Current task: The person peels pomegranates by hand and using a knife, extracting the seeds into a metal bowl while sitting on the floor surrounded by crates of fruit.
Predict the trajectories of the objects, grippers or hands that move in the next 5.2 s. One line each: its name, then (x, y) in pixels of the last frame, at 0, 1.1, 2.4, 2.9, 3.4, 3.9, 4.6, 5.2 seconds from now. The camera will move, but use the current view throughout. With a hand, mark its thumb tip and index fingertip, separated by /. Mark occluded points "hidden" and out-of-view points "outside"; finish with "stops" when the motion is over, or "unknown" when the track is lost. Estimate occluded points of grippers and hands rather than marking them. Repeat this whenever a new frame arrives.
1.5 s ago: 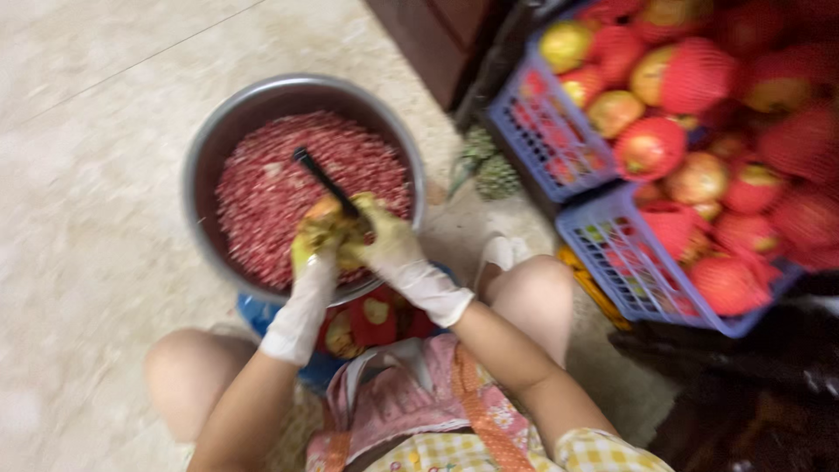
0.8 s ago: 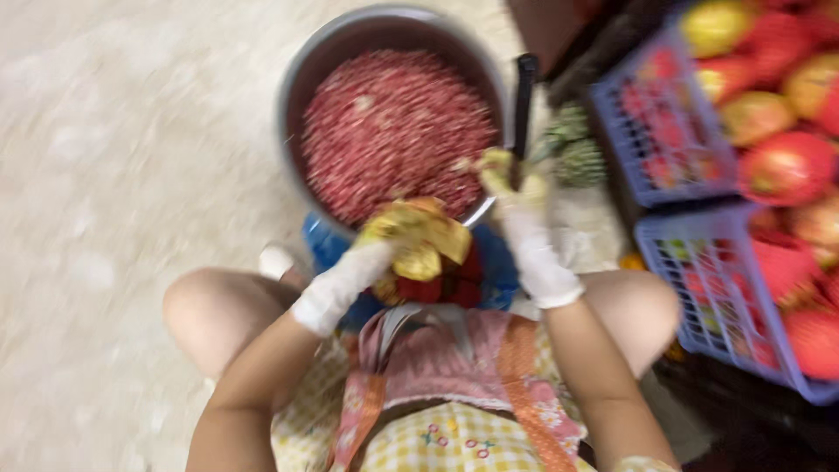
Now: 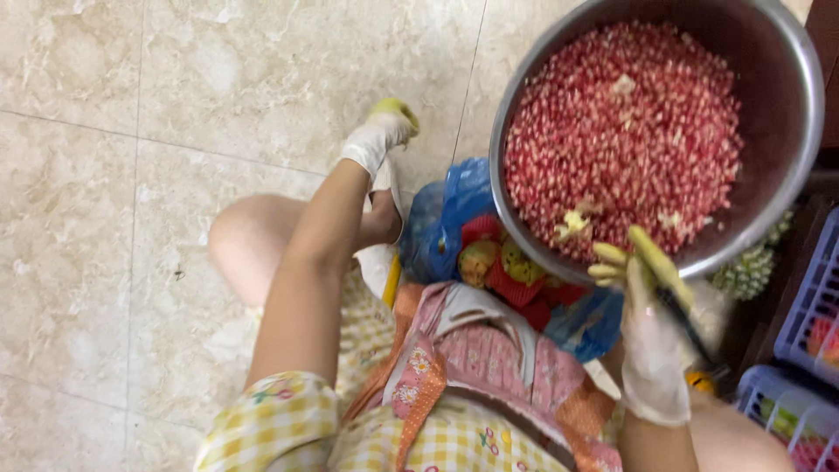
black-handled knife: (679, 317) (696, 260) (765, 342) (716, 292) (770, 306) (772, 288) (766, 313) (776, 315)
small white pith scrap: (623, 87) (623, 87) (623, 87) (623, 87) (623, 87) (623, 87) (641, 91) (661, 109)
left hand: (415, 134)/(415, 132) (427, 60)/(428, 64) (643, 233)/(653, 226) (670, 273)/(678, 251) (622, 205)/(648, 211) (690, 213)/(679, 211) (647, 99)/(648, 95) (669, 120)/(674, 111)
right hand: (636, 261)/(635, 233) (685, 265)/(699, 235) (745, 316)/(756, 281) (683, 262)/(682, 263) (745, 284)/(760, 264) (742, 269)/(752, 258) (744, 283)/(739, 270) (745, 294)/(745, 275)

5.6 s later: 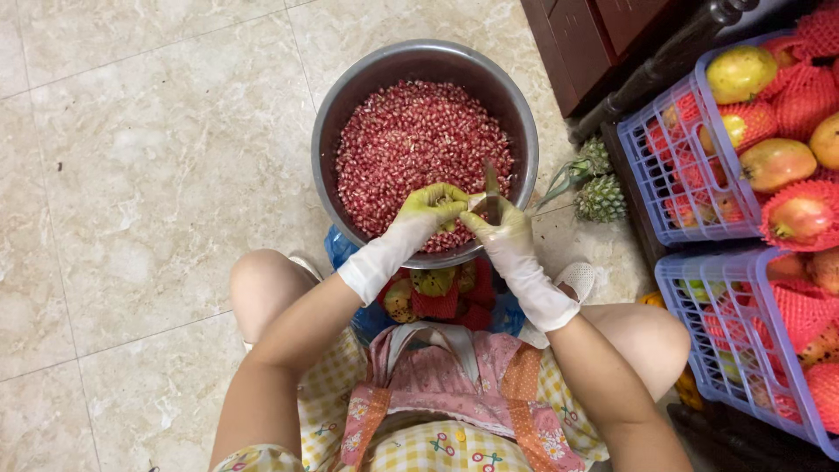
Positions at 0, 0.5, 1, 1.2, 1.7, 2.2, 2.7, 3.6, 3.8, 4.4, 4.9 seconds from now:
black-handled knife: (494, 212) (499, 210) (497, 208) (502, 207) (507, 209) (475, 266) (473, 271) (483, 262) (496, 241) (517, 217) (467, 229)
left hand: (462, 205)/(466, 203) (463, 205)/(464, 208) (468, 210)/(463, 212) (467, 220)/(468, 207) (442, 214)/(461, 192) (450, 274)/(464, 255) (430, 167)/(433, 160) (477, 174)/(481, 166) (459, 181)/(461, 172) (412, 175)/(414, 176) (430, 205)/(432, 202)
right hand: (463, 214)/(469, 204) (470, 210)/(471, 206) (470, 208)/(470, 206) (475, 202)/(474, 205) (477, 201)/(476, 202) (462, 281)/(454, 273) (464, 287)/(457, 272) (471, 274)/(465, 258) (477, 251)/(473, 238) (492, 212)/(488, 207) (460, 223)/(455, 196)

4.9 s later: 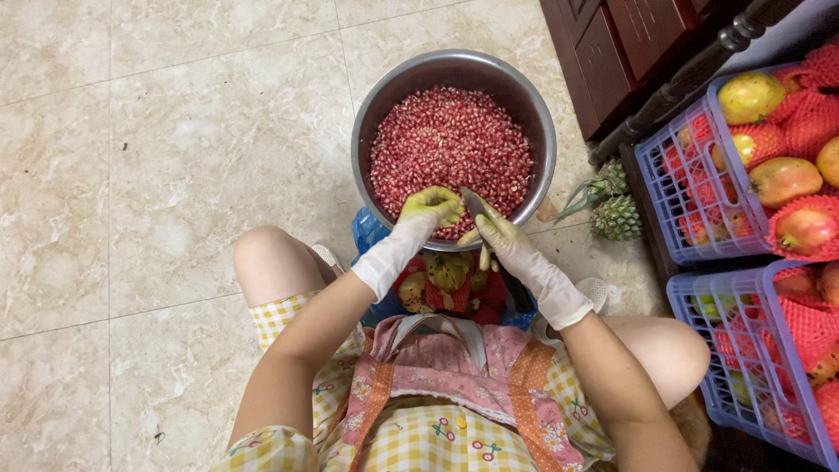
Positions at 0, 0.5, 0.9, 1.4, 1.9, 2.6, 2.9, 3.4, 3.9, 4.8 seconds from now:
black-handled knife: (486, 226) (499, 222) (503, 223) (514, 214) (494, 201) (509, 202) stops
orange-red pomegranate: (806, 328) (806, 328) (806, 328) (806, 328) (806, 328) (806, 328) (830, 324) (788, 332) (768, 304) (411, 282)
red foam net sleeve: (806, 330) (806, 330) (806, 330) (806, 330) (806, 330) (806, 330) (824, 323) (782, 328) (758, 301) (471, 298)
left hand: (453, 203)/(455, 201) (464, 218)/(465, 216) (470, 220)/(470, 217) (459, 254)/(462, 248) (444, 267)/(451, 282) (473, 274)/(481, 286) (514, 286)/(519, 294) (542, 289)/(546, 297) (602, 321)/(615, 268) (389, 276)/(413, 264)
right hand: (481, 217)/(478, 195) (473, 223)/(470, 212) (475, 224)/(475, 218) (486, 199)/(488, 193) (480, 207)/(509, 161) (620, 192)/(648, 161) (818, 281)/outside (752, 315)/(806, 335) (734, 303)/(791, 273) (505, 290)/(492, 284)

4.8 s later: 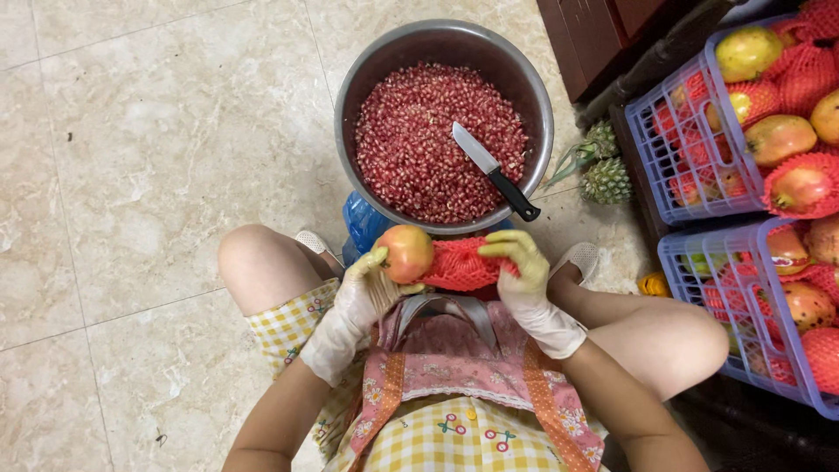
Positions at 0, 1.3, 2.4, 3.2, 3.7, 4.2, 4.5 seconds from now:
black-handled knife: (494, 172) (503, 168) (496, 169) (520, 189) (509, 180) stops
orange-red pomegranate: (404, 253) (444, 122) (471, 121) (461, 140) (453, 130) stops
red foam net sleeve: (465, 264) (486, 258) stops
left hand: (382, 249)/(404, 234) (422, 115)/(448, 117) (470, 168)/(454, 111) (449, 132)/(451, 128) (443, 137)/(460, 135) (456, 147)/(451, 122) (446, 131)/(465, 140)
right hand: (498, 253)/(485, 248) (494, 174)/(489, 133) (494, 157)/(485, 127) (493, 174)/(482, 148) (493, 178)/(480, 150) (481, 179)/(484, 136) (485, 177)/(483, 140)

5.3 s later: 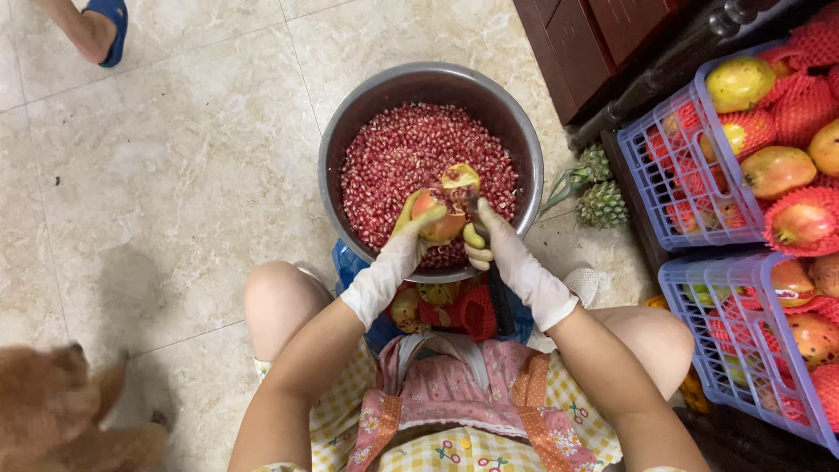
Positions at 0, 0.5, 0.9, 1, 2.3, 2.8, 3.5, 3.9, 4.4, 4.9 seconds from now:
black-handled knife: (488, 256) (506, 239) (495, 253) (495, 253) (495, 255) (491, 254) (522, 243) (516, 271) (565, 244) (501, 275)
orange-red pomegranate: (437, 216) (421, 206) (365, 166) (365, 166) (365, 166) (365, 166) (365, 166) (375, 174) (404, 178) (437, 195)
pomegranate cap piece: (459, 180) (487, 167) (449, 178) (446, 181) (443, 187) (450, 197) (449, 274) (449, 324) stops
left hand: (438, 207)/(433, 187) (436, 236)/(436, 183) (442, 208)/(438, 159) (446, 210)/(450, 168) (440, 208)/(442, 184) (445, 214)/(447, 192) (414, 252)/(412, 214) (395, 163)/(358, 145) (398, 178)/(370, 149) (436, 192)/(427, 167)
right hand: (483, 197)/(480, 239) (510, 178)/(496, 207) (490, 193)/(486, 233) (487, 197)/(479, 241) (478, 196)/(471, 178) (475, 202)/(467, 178) (521, 193)/(496, 188) (503, 214)/(473, 208) (578, 183)/(548, 165) (479, 240)/(471, 204)

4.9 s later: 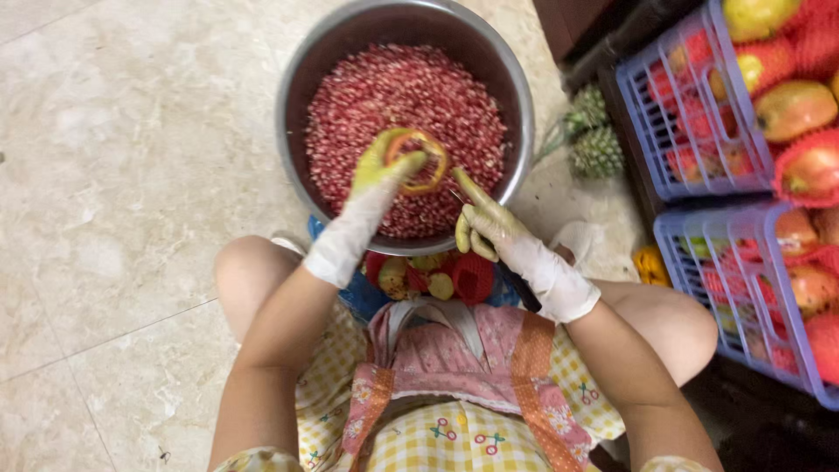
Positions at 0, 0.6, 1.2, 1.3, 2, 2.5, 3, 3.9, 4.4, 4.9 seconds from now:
black-handled knife: (492, 243) (483, 225) (478, 210) (477, 204) (470, 228) (468, 210) (462, 230) (472, 206) (469, 230) (471, 239)
orange-red pomegranate: (413, 161) (393, 178) (373, 192) (368, 189) (371, 163) (386, 179) (384, 169) (399, 187) (395, 168) (390, 169)
left hand: (419, 159)/(408, 133) (431, 161)/(420, 140) (387, 140)/(417, 162) (385, 133)/(416, 157) (401, 147)/(391, 124) (389, 145)/(417, 159) (397, 152)/(386, 137) (396, 145)/(430, 178) (407, 145)/(396, 133) (416, 154)/(402, 132)
right hand: (467, 207)/(457, 169) (457, 205)/(454, 167) (442, 201)/(434, 159) (441, 197)/(431, 156) (436, 200)/(430, 155) (438, 212)/(436, 159) (436, 208)/(428, 166) (443, 216)/(441, 155) (440, 207)/(433, 162) (442, 198)/(433, 161)

